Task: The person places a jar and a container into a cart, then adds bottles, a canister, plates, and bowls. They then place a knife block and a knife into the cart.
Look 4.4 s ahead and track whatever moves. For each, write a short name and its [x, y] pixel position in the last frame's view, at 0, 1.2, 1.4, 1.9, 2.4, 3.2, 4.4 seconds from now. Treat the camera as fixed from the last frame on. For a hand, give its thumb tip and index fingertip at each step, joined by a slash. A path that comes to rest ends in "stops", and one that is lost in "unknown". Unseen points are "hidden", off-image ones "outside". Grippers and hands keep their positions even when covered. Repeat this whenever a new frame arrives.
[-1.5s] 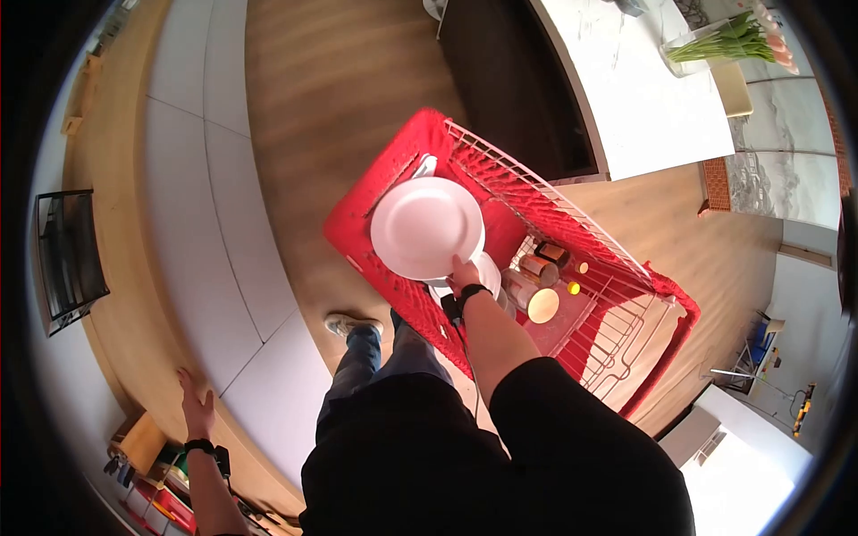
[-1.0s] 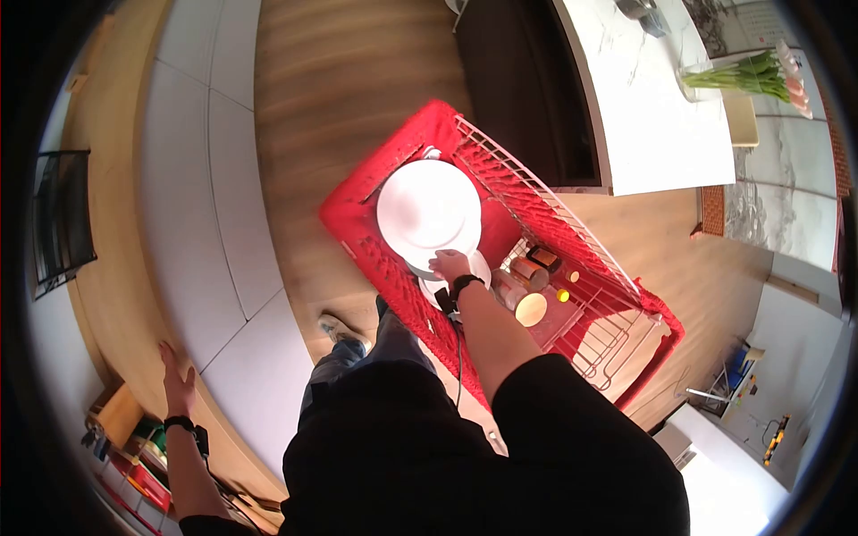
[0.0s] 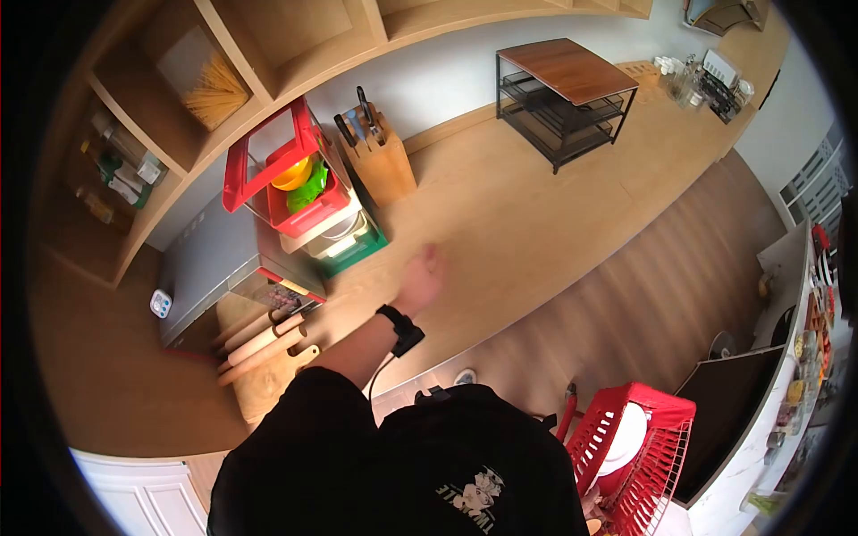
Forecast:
wooden knife block: [379, 161] [390, 158] [403, 163] [442, 228] [432, 239] stops
black and grey kitchen scissors: [365, 110] [372, 107] [386, 108] [445, 178] [433, 204] [541, 155] [519, 250]
blue-handled cleaver and black-handled knife: [351, 130] [364, 128] [379, 130] [424, 198] [412, 232] [397, 234] [384, 185]
left hand: [448, 259]/[439, 248] [374, 151]/[374, 163] [388, 157]/[392, 169] [415, 227]/[414, 236] [406, 260]/[408, 266] [391, 257]/[375, 208] [358, 162]/[357, 140]
right hand: [577, 470]/[584, 462] [553, 485]/[566, 482] [553, 495]/[566, 494] [595, 431]/[617, 417] [434, 245]/[439, 180] [534, 189]/[564, 175] [525, 274]/[539, 257]

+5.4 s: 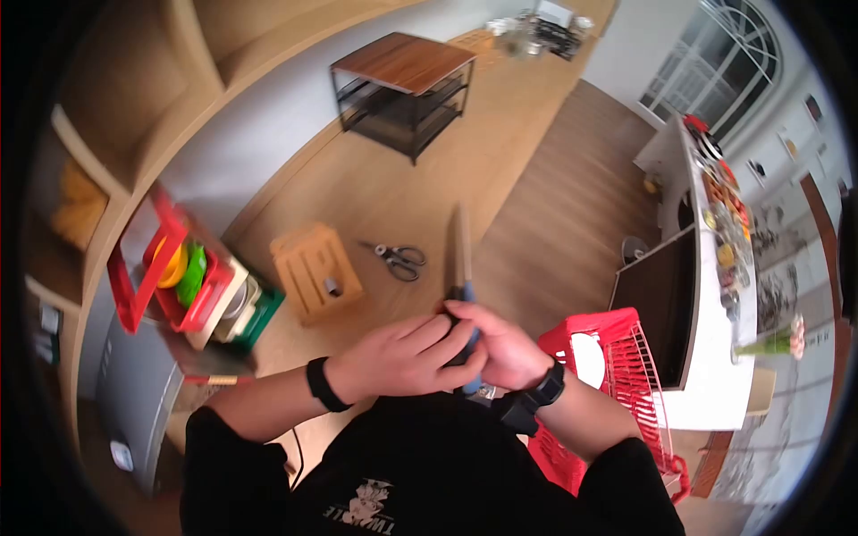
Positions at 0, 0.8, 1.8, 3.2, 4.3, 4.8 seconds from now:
wooden knife block: [316, 273] [322, 274] [328, 331] [640, 404] [612, 418] [616, 420]
blue-handled cleaver and black-handled knife: [463, 288] [396, 260] [367, 280] stops
left hand: [449, 353]/[472, 345] [290, 281]/[298, 278] [282, 328]/[290, 312] [419, 334]/[416, 312] [413, 346]/[414, 312] [411, 350]/[410, 316]
right hand: [458, 301]/[437, 311] [397, 291]/[408, 288] [408, 305]/[406, 293] [651, 410]/[648, 407] [622, 425]/[620, 427] [606, 411]/[606, 405]

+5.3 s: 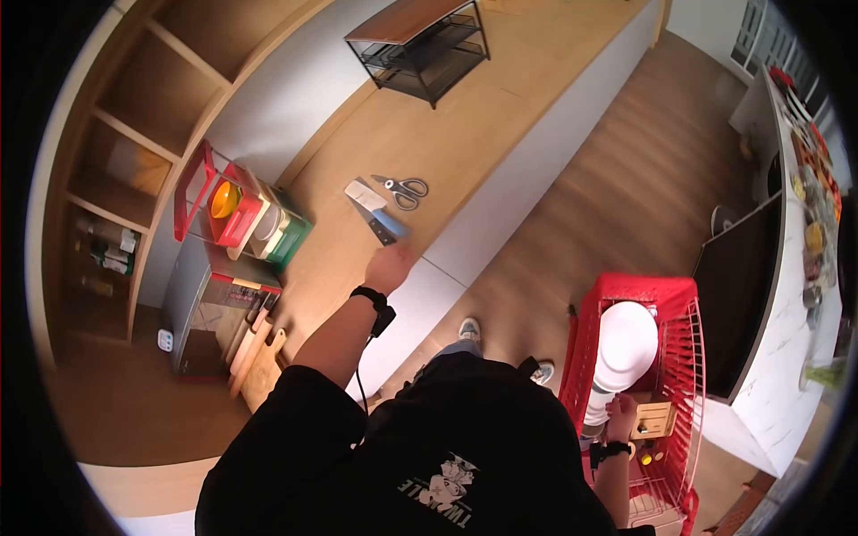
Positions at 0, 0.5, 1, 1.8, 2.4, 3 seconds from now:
blue-handled cleaver and black-handled knife: [375, 212] [367, 204] [349, 197] [548, 241] [648, 394] [649, 345]
left hand: [412, 256]/[401, 250] [385, 217]/[374, 231] [350, 213]/[351, 220] [491, 293]/[506, 274] [406, 204]/[385, 211] [409, 197]/[395, 210]
right hand: [615, 399]/[617, 395] [602, 409]/[601, 408] [610, 410]/[607, 411] [500, 244]/[504, 240] [624, 393]/[623, 400] [641, 366]/[649, 367]

